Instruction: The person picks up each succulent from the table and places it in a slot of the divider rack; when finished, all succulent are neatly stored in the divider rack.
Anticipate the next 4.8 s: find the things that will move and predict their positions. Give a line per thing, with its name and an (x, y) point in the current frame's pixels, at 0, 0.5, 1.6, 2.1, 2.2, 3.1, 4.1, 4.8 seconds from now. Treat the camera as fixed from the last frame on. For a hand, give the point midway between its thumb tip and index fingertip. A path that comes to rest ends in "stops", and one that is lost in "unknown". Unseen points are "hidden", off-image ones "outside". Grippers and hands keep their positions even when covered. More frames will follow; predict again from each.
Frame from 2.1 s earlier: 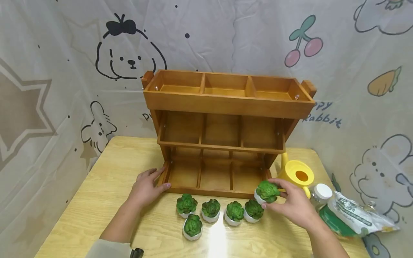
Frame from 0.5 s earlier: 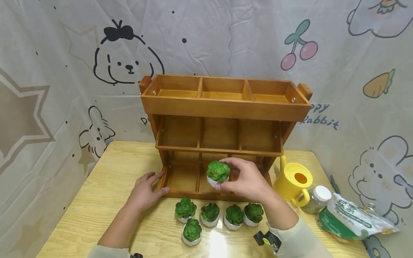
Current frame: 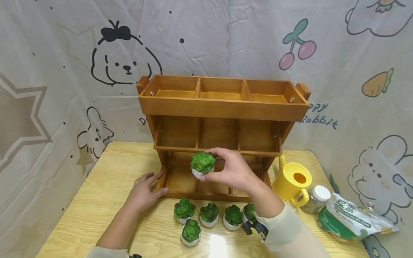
green succulent in white pot: (202, 165) (189, 150) (176, 135) (174, 135) (174, 136) (175, 137) stops
right hand: (202, 166) (189, 152) (177, 136) (175, 136) (175, 137) (176, 134) (189, 136) (197, 145)

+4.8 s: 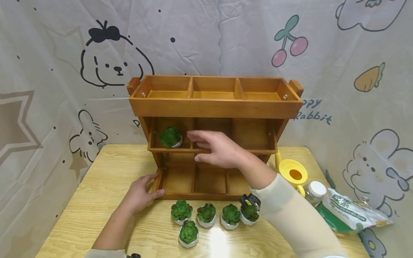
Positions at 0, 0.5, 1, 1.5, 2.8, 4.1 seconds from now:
right hand: (191, 145) (202, 152) (215, 161) (226, 170) (246, 197) (245, 210)

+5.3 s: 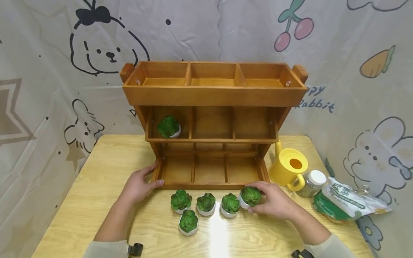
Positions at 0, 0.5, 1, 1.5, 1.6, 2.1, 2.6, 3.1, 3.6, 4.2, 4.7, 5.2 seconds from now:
green succulent in white pot: (250, 197) (245, 189) (240, 181) (238, 172) (238, 171) (234, 161) (232, 149) (229, 137) (225, 128) (220, 124) (216, 128) (214, 128)
right hand: (245, 197) (241, 190) (236, 182) (235, 173) (234, 171) (231, 163) (229, 151) (227, 139) (222, 130) (217, 126) stops

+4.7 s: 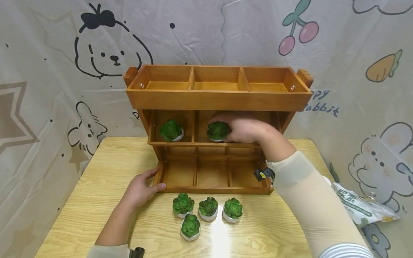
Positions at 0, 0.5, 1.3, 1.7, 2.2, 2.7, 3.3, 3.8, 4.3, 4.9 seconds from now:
right hand: (216, 132) (218, 130) (222, 129) (227, 133) (233, 140) (235, 151) (237, 166) (236, 180) (233, 193) (232, 203)

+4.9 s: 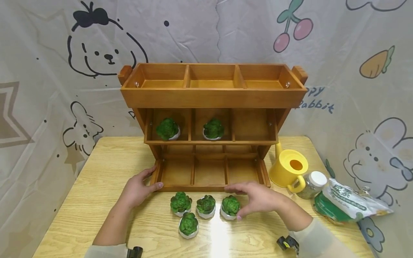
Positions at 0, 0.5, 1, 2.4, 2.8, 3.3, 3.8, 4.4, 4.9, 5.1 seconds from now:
green succulent in white pot: (230, 207) (230, 207) (230, 207) (238, 203) (244, 194) (246, 183) (249, 171) (252, 153) (256, 137) (257, 132)
right hand: (229, 201) (228, 204) (228, 206) (237, 202) (242, 195) (244, 184) (247, 171) (250, 155) (254, 139) (254, 134)

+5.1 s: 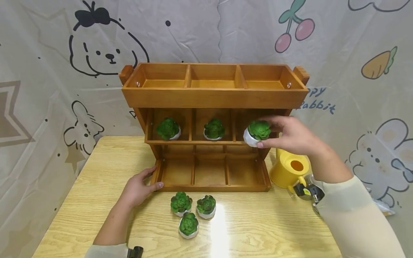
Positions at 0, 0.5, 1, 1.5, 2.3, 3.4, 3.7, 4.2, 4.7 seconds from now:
right hand: (255, 135) (253, 129) (252, 127) (250, 127) (253, 129) (259, 141) (256, 146) (248, 157) (240, 167)

